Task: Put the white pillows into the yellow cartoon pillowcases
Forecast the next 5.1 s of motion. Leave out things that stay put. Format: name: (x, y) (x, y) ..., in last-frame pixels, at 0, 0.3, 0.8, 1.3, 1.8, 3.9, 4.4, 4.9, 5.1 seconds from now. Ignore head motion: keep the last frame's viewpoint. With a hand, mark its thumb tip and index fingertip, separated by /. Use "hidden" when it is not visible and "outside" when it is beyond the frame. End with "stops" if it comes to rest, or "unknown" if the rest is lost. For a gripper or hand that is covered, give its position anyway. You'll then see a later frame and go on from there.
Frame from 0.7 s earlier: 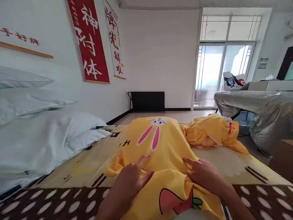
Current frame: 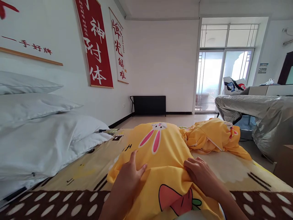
yellow rabbit-print pillowcase: (161, 165) (160, 165) (164, 166) (165, 165) (165, 166) (159, 162) (160, 158) (163, 154) (164, 152)
left hand: (144, 164)/(136, 152) (145, 167)/(143, 170) (152, 166)/(146, 175) (159, 190)/(146, 197) (156, 185)/(144, 193) outside/(166, 199) (125, 187)/(136, 184) (99, 174)/(106, 161) (99, 167)/(102, 157)
right hand: (186, 165)/(189, 175) (186, 169)/(191, 177) (190, 162)/(195, 163) (188, 155)/(191, 146) (191, 153)/(190, 155) (204, 219)/(186, 198) (217, 168)/(212, 167) (227, 159)/(221, 153) (228, 152)/(224, 148)

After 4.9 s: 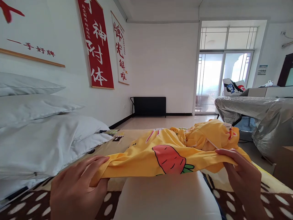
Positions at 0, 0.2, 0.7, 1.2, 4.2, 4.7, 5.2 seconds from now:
yellow rabbit-print pillowcase: (163, 154) (164, 152) (161, 158) (156, 158) (156, 135) stops
white pillow with navy patch: (168, 199) (168, 199) (168, 199) (168, 199) (171, 168) (170, 171) (181, 169)
left hand: (101, 173)/(107, 160) (101, 166)/(104, 156) unknown
right hand: (224, 159)/(218, 154) (225, 152)/(222, 148) (222, 153)/(219, 152) (206, 146)/(206, 150) unknown

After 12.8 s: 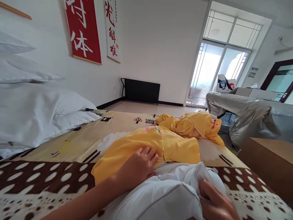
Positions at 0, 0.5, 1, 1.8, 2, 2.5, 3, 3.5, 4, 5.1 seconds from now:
yellow rabbit-print pillowcase: (151, 142) (155, 142) (155, 143) (151, 136) (150, 134) (150, 136) (147, 136) (153, 141) (140, 138) (160, 132)
white pillow with navy patch: (168, 186) (170, 201) (164, 188) (157, 175) (155, 181) (156, 188) (162, 191) (187, 191) (171, 182) (194, 184)
left hand: (156, 170)/(155, 159) (158, 165)/(155, 160) (146, 161)/(153, 156) unknown

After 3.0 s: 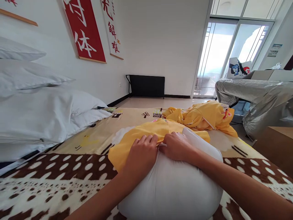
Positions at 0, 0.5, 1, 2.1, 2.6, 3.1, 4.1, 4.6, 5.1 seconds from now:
yellow rabbit-print pillowcase: (153, 129) (161, 133) (146, 132) (164, 123) (182, 110) (185, 114) (194, 116) (190, 120) (186, 121)
white pillow with navy patch: (172, 180) (198, 182) (180, 172) (204, 175) (229, 161) (222, 149) (235, 153) (231, 159) (226, 164)
left hand: (153, 144)/(154, 145) (160, 146)/(158, 148) (165, 137)/(165, 137) (150, 144)/(151, 139) (177, 123)/(179, 123) (184, 130)/(182, 135) (198, 137)/(200, 142) (190, 144)/(187, 150) (180, 143)/(183, 145)
right hand: (162, 147)/(165, 148) (166, 204)/(169, 171) (165, 168)/(167, 155) (203, 166)/(195, 151) (186, 171)/(187, 144) (188, 142)/(186, 129) (197, 154)/(197, 140) (233, 150)/(237, 134) (198, 170)/(191, 149)

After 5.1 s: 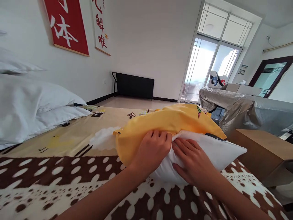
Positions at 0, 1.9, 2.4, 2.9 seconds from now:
yellow rabbit-print pillowcase: (167, 121) (157, 129) (151, 108) (143, 109)
white pillow with navy patch: (197, 156) hidden (180, 150) (175, 145)
left hand: (161, 140)/(164, 142) (126, 157)/(132, 160) (137, 133)/(133, 148) (131, 136)/(130, 149)

